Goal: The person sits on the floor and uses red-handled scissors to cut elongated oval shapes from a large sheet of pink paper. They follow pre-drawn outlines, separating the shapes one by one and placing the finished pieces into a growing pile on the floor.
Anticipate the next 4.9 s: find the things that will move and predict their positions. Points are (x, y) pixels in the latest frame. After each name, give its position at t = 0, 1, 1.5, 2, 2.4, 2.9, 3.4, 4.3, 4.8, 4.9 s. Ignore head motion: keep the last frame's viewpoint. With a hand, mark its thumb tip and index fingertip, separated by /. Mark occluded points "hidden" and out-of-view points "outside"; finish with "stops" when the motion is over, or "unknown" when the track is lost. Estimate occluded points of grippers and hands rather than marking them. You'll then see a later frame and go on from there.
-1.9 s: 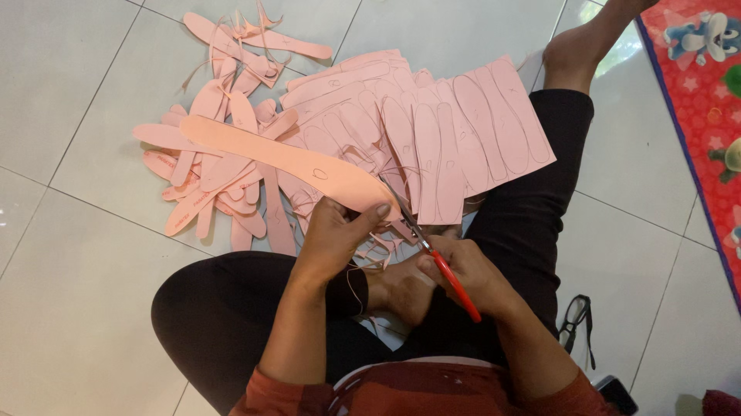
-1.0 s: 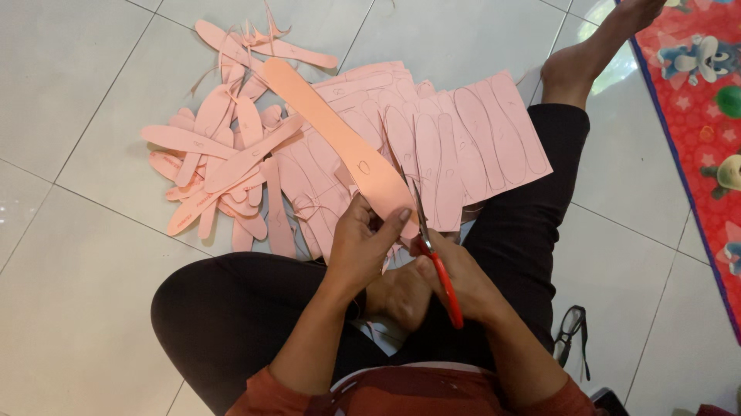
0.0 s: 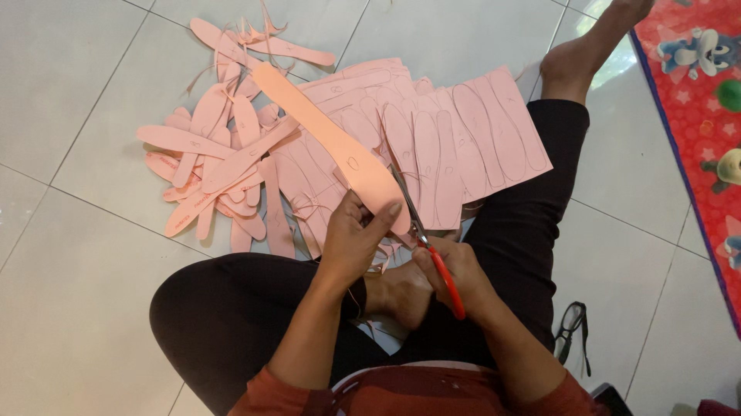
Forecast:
red-handled scissors: (428, 245) (438, 229) (433, 225) (422, 227) (416, 253) (419, 261) (419, 264) (422, 260) (429, 257) (429, 258)
elongated pink paper cutout: (331, 139) (238, 148) stops
pink paper sheet with two outlines: (399, 141) (401, 143) (292, 151) (340, 121) (350, 102) (349, 101) (350, 98) (342, 100) (356, 106) (358, 107)
left hand: (396, 204)/(392, 196) (442, 211)/(404, 169) (319, 172)/(286, 172) (363, 172)/(351, 153) (380, 177)/(359, 157) (377, 186)/(358, 162) (377, 189)/(360, 165) (368, 185)/(354, 163) (389, 197)/(384, 180) (388, 196)/(389, 184)
right hand: (416, 249)/(426, 268) (427, 235)/(430, 245) (420, 233)/(431, 247) (410, 238)/(407, 240) (406, 274)/(398, 250) (413, 287)/(396, 260) (413, 284)/(402, 275) (413, 269)/(417, 282) (416, 266)/(419, 276) (418, 265)/(420, 275)

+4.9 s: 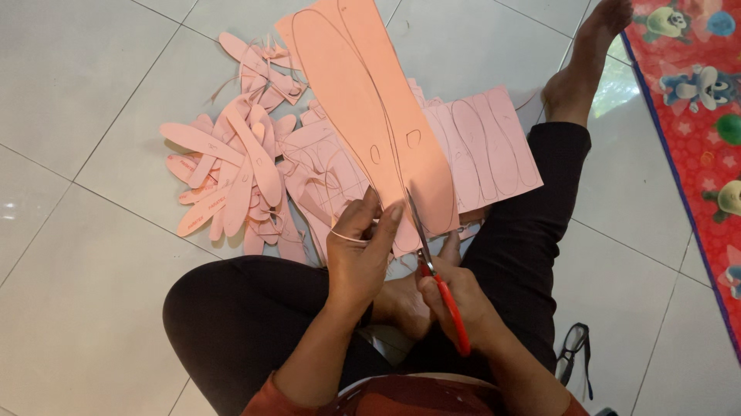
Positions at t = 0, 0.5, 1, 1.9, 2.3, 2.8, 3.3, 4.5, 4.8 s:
red-handled scissors: (434, 272) (432, 268) (431, 273) (436, 272) (434, 270) (436, 270) (440, 266) stops
pink paper sheet with two outlines: (377, 121) (377, 121) (369, 127) (401, 143) (396, 145) (397, 154) (406, 160) (426, 191) (422, 191)
left hand: (398, 208)/(399, 197) (396, 207)/(397, 193) (383, 202)/(382, 191) (404, 218)/(406, 203) (401, 216)/(404, 201) (402, 210)/(395, 186) (408, 218)/(405, 195) (418, 220)/(422, 218) (416, 221)/(422, 217)
right hand: (423, 278)/(424, 288) (421, 275)/(426, 286) (420, 280)/(426, 292) (426, 277)/(426, 293) (423, 274)/(428, 292) (423, 284)/(421, 288) (423, 278)/(421, 282) (448, 269)/(421, 271) (439, 267)/(424, 281)

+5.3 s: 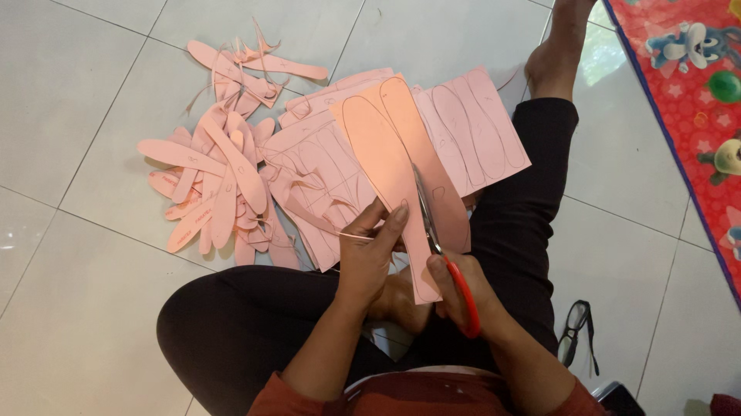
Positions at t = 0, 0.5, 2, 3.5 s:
pink paper sheet with two outlines: (408, 180) (400, 201) (395, 211) (402, 227)
left hand: (403, 211)/(410, 200) (400, 210)/(404, 203) (383, 195)/(383, 181) (394, 204)/(393, 182)
right hand: (435, 255)/(430, 283) (422, 257)/(419, 266) (426, 260)/(430, 281) (428, 257)/(433, 282)

